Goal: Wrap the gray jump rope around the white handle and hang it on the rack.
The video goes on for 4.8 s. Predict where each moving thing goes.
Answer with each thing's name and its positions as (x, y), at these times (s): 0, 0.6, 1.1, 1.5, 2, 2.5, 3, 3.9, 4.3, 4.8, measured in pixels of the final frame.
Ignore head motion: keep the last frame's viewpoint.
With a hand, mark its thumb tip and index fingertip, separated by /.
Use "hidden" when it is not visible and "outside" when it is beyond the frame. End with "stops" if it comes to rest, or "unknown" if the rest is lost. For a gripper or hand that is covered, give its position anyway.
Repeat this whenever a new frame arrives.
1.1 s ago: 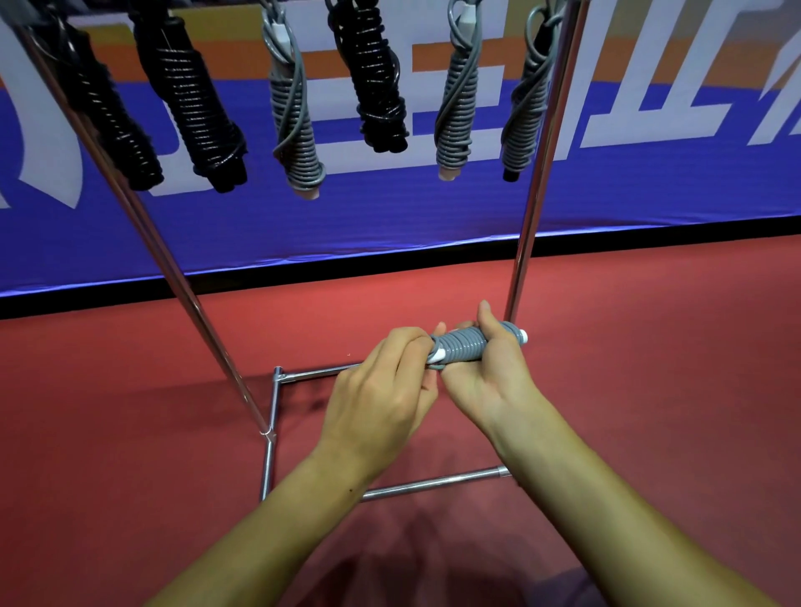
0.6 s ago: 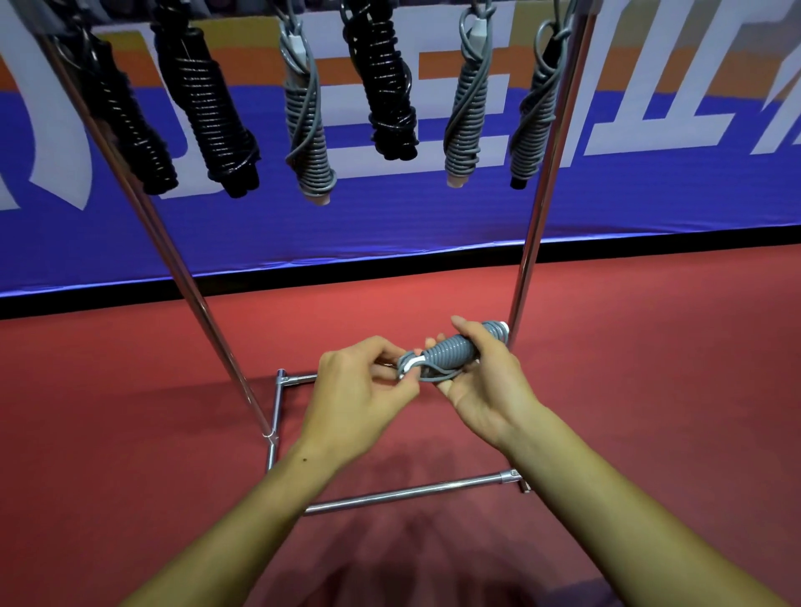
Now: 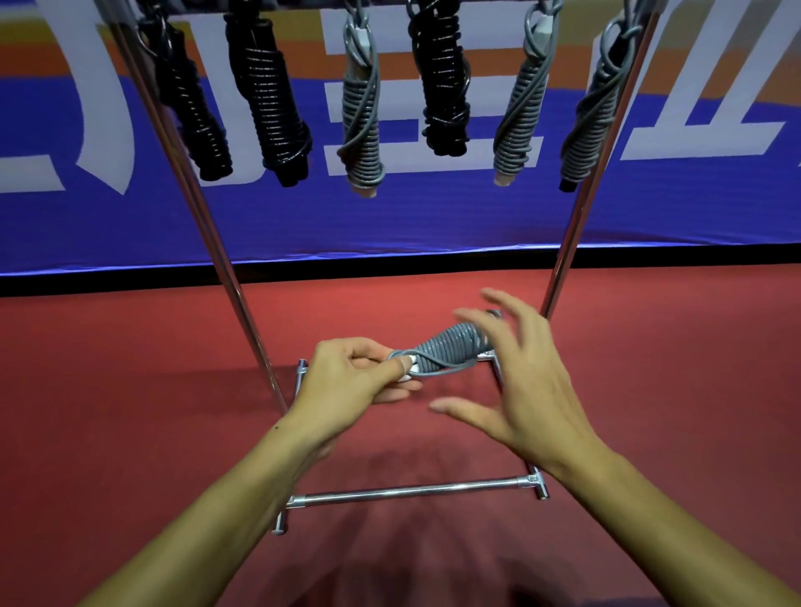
gray jump rope with white handles: (448, 348) (460, 366) (462, 371) (461, 361) (464, 358) (460, 375) (464, 379) (459, 371) (477, 365) (473, 370)
left hand: (407, 363)/(402, 367) (419, 372)/(419, 377) (403, 357)/(413, 356) (403, 346)/(411, 340) (414, 344)/(408, 344) (413, 371)/(405, 374) (420, 376)/(417, 383) (412, 353)/(404, 356) (431, 350)/(430, 345) (427, 345)/(417, 337)
right hand: (434, 400)/(461, 311) (436, 376)/(433, 361) (446, 363)/(437, 359) (440, 354)/(435, 349) (439, 354)/(436, 350) (430, 370)/(432, 368) (435, 376)/(439, 374) (432, 360)/(431, 357) (448, 345)/(452, 345) (444, 358)/(449, 320)

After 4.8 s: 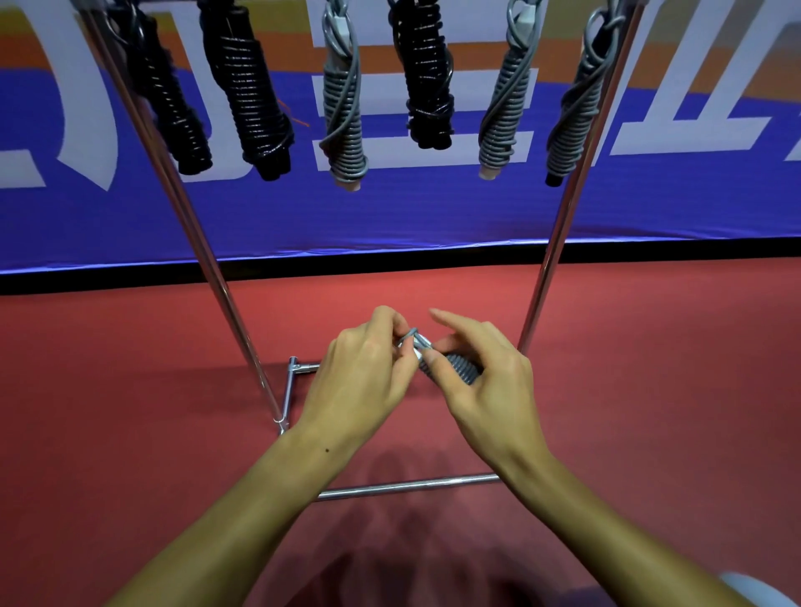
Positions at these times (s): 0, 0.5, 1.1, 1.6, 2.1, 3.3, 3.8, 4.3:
gray jump rope with white handles: (458, 365) (472, 359) (455, 373) (447, 385) (432, 459) (444, 410) (377, 368) (168, 273)
left hand: (413, 341)/(402, 334) (419, 338)/(427, 343) (406, 336)/(413, 338) (402, 346)/(406, 352) (428, 382)/(430, 382) (465, 331)/(435, 354) (390, 318)/(378, 319) (119, 139)/(128, 145)
right hand: (429, 354)/(434, 316) (444, 341)/(451, 310) (434, 358)/(425, 334) (428, 367)/(424, 344) (428, 405)/(437, 404) (472, 300)/(460, 306) (393, 288)/(386, 291) (154, 119)/(168, 140)

